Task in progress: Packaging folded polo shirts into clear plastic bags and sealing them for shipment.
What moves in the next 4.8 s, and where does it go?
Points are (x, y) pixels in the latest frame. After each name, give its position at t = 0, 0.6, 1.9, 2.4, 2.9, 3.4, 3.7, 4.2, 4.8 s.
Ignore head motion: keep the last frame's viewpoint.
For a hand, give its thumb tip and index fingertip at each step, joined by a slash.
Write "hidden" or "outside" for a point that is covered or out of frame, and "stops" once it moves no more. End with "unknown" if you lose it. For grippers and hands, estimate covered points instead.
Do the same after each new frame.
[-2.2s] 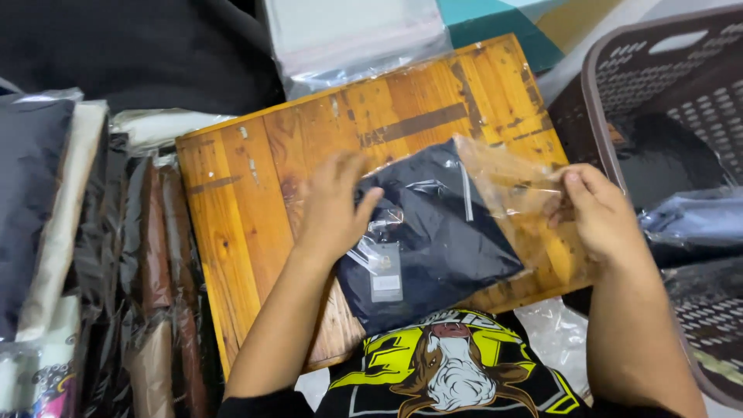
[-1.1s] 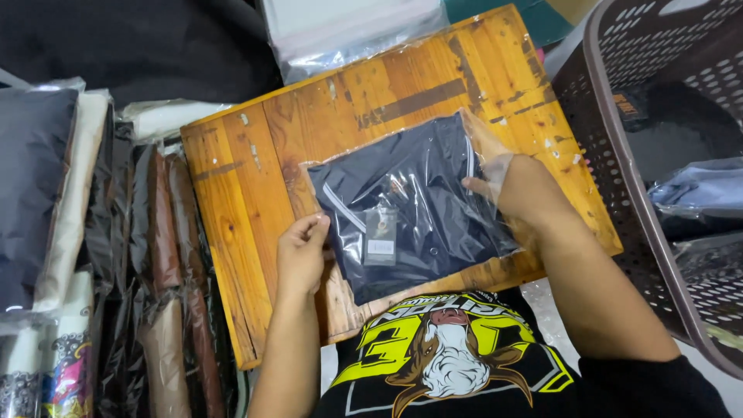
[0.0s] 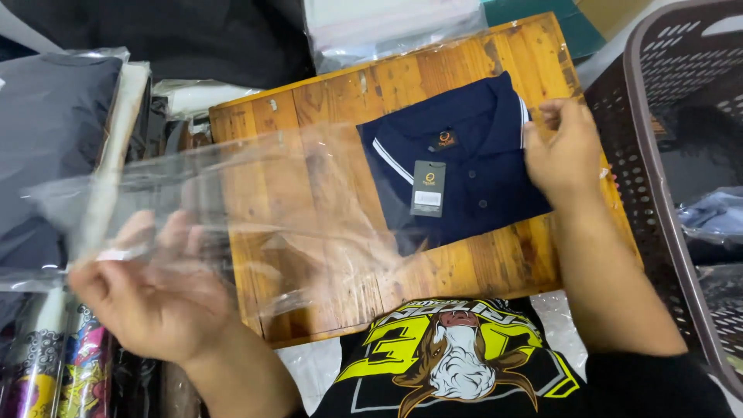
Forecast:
clear plastic bag: (238, 226) (465, 166) (569, 334) (573, 325) hidden hidden hidden hidden hidden
left hand: (106, 266)/(94, 257) (408, 229)/(409, 200) (414, 206)/(399, 172) (389, 184)/(373, 160) stops
right hand: (531, 125)/(545, 110) (535, 177)/(556, 142) (600, 347)/(623, 334) (538, 255)/(529, 238) (446, 44)/(440, 32) (423, 25)/(432, 21) (407, 38)/(402, 8) (419, 19)/(418, 25) (411, 25)/(417, 27)

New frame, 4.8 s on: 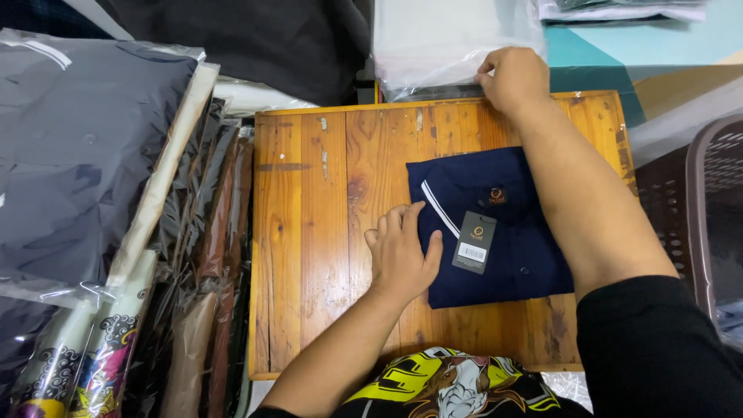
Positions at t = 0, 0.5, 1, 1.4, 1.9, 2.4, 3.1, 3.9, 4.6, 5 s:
clear plastic bag with adhesive strip: (455, 46) (456, 48) (461, 56) (460, 53) (460, 32) (477, 39) (450, 216) (453, 227) (435, 212) (440, 210)
left hand: (436, 232)/(422, 204) (436, 233)/(423, 204) (437, 237)/(422, 206) (450, 228)/(426, 197) (485, 136)/(477, 105) (488, 131)/(474, 112) (445, 146)/(442, 131) (363, 219)/(365, 211) (400, 264)/(382, 252) (388, 256)/(380, 243)
right hand: (478, 75)/(483, 78) (486, 72)/(483, 78) (476, 103)/(483, 95) (473, 97)/(482, 93) (481, 104)/(476, 105) (490, 127)/(496, 128) (488, 369)/(489, 365) (571, 220)/(572, 219) (506, 222)/(583, 162) (530, 190)/(532, 163)

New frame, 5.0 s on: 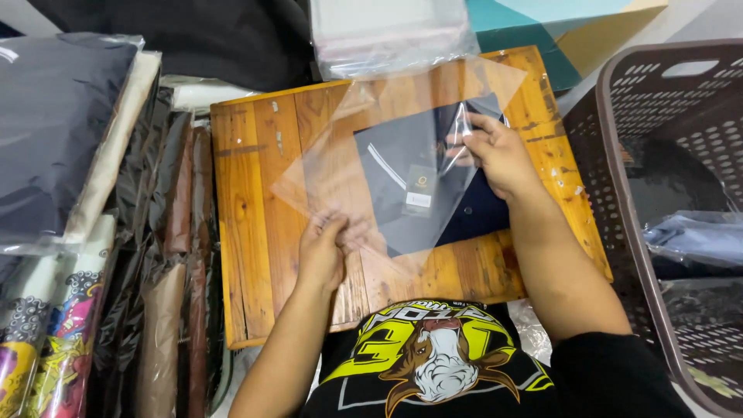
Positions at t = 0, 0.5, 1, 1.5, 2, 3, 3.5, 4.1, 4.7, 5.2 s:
navy folded polo shirt: (437, 176) (438, 173) (431, 193) (416, 235) (408, 228) (418, 216) (420, 214) (403, 211) (454, 212) (477, 239)
clear plastic bag with adhesive strip: (389, 168) (317, 154) (337, 73) (374, 116) (324, 130) (330, 122) (333, 114) (346, 107) (330, 104) (335, 115)
left hand: (347, 217)/(338, 207) (264, 155)/(242, 148) (381, 123)/(394, 124) (410, 178)/(427, 161) (321, 206)/(321, 195) (314, 178)/(312, 163) (322, 174)/(321, 154) (396, 183)/(360, 139) (344, 176)/(319, 131) (318, 173)/(316, 159)
right hand: (466, 138)/(465, 114) (472, 123)/(480, 111) (456, 180)/(481, 132) (457, 207)/(490, 165) (441, 199)/(467, 178) (452, 188)/(474, 143) (456, 183)/(473, 134) (358, 258)/(405, 193) (447, 210)/(446, 187) (473, 242)/(462, 221)

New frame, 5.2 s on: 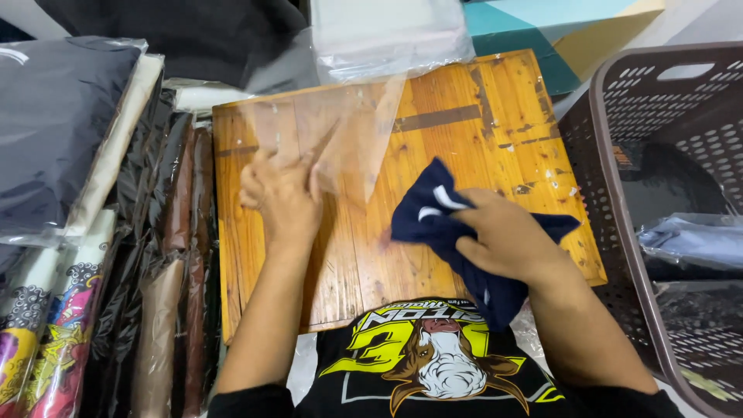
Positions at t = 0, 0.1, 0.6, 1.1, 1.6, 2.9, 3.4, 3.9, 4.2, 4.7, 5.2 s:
navy folded polo shirt: (470, 238) (463, 250) (475, 241) (485, 211) (469, 214) (479, 207) (457, 212) (428, 206) (424, 201) (404, 179) (388, 182)
clear plastic bag with adhesive strip: (331, 116) (341, 120) (391, 128) (376, 127) (383, 124) (377, 114) (378, 110) (376, 109) (382, 108) (376, 101) (372, 101)
left hand: (314, 172)/(312, 159) (336, 164)/(334, 153) (395, 204)/(404, 190) (393, 190)/(407, 167) (393, 210)/(403, 172) (389, 211)/(411, 164) (371, 194)/(392, 160) (365, 180)/(399, 133) (365, 180)/(405, 145) (368, 182)/(404, 158) (364, 167)/(372, 147)
right hand: (465, 241)/(455, 220) (455, 261)/(439, 241) (474, 244)/(458, 225) (499, 215)/(479, 195) (487, 216)/(469, 201) (495, 214)/(481, 190) (472, 211)/(450, 185) (430, 201)/(397, 156) (421, 182)/(404, 137) (406, 159)/(408, 102) (410, 154)/(428, 115)

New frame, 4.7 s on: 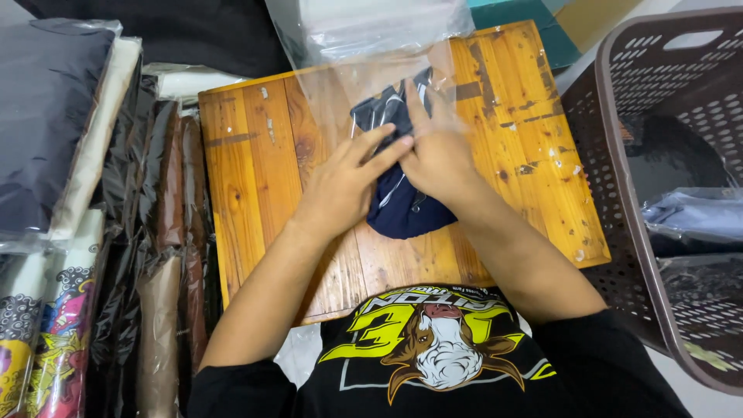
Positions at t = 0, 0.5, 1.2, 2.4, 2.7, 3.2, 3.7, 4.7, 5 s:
navy folded polo shirt: (404, 163) (388, 167) (393, 167) (401, 168) (406, 192) (410, 221) (407, 232) (395, 155) (393, 148)
clear plastic bag with adhesive strip: (374, 81) (369, 81) (380, 106) (389, 113) (398, 137) (404, 165) (401, 201) (390, 142) (387, 138)
left hand: (369, 168)/(406, 141) (363, 152)/(371, 131) (329, 142)/(303, 139) (350, 146)/(337, 136) (353, 177)/(349, 160) (357, 215)/(354, 201) (358, 262)/(354, 245) (363, 218)/(316, 181) (344, 206)/(323, 175)
right hand: (406, 142)/(407, 81) (409, 136)/(427, 95) (409, 153)/(417, 110) (430, 107)/(444, 108) (466, 145)/(469, 133) (466, 208)/(485, 176) (471, 257)/(486, 207) (449, 213)/(470, 179) (430, 229)/(439, 205)

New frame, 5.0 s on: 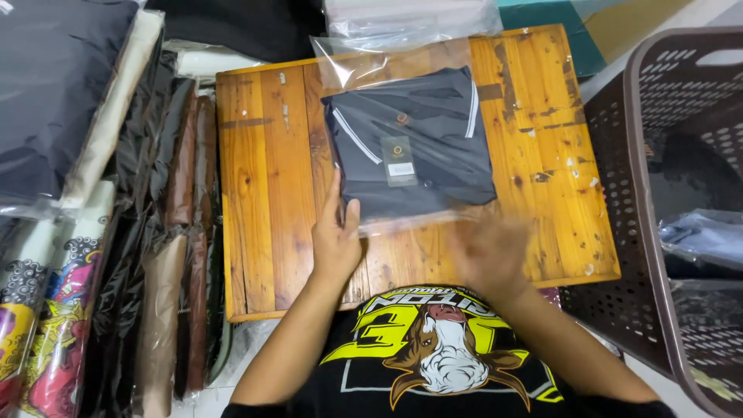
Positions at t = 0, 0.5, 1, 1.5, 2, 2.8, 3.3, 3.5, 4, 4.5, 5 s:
navy folded polo shirt: (409, 145) (404, 141) (397, 123) (400, 128) (385, 138) (379, 121) (379, 121) (376, 118) (371, 109) (372, 114) (378, 128)
clear plastic bag with adhesive strip: (404, 135) (399, 133) (395, 128) (399, 141) (382, 159) (382, 148) (384, 149) (381, 145) (379, 140) (383, 142) (381, 162)
left hand: (354, 200)/(335, 167) (347, 202)/(347, 171) (351, 205)/(336, 180) (421, 211)/(433, 187) (401, 253)/(410, 232) (401, 259)/(380, 198) (333, 214)/(312, 189) (329, 221)/(312, 194) (325, 222)/(307, 194) (313, 197)/(317, 167) (275, 155)/(288, 137)
right hand: (438, 230)/(450, 206) (408, 216)/(385, 178) (390, 195)/(386, 154) (404, 200)/(399, 167) (395, 206)/(373, 169) (385, 196)/(366, 144) (374, 219)/(359, 185) (364, 211)/(360, 181) (400, 243)/(397, 206) (477, 161)/(471, 140) (482, 133)/(462, 120)

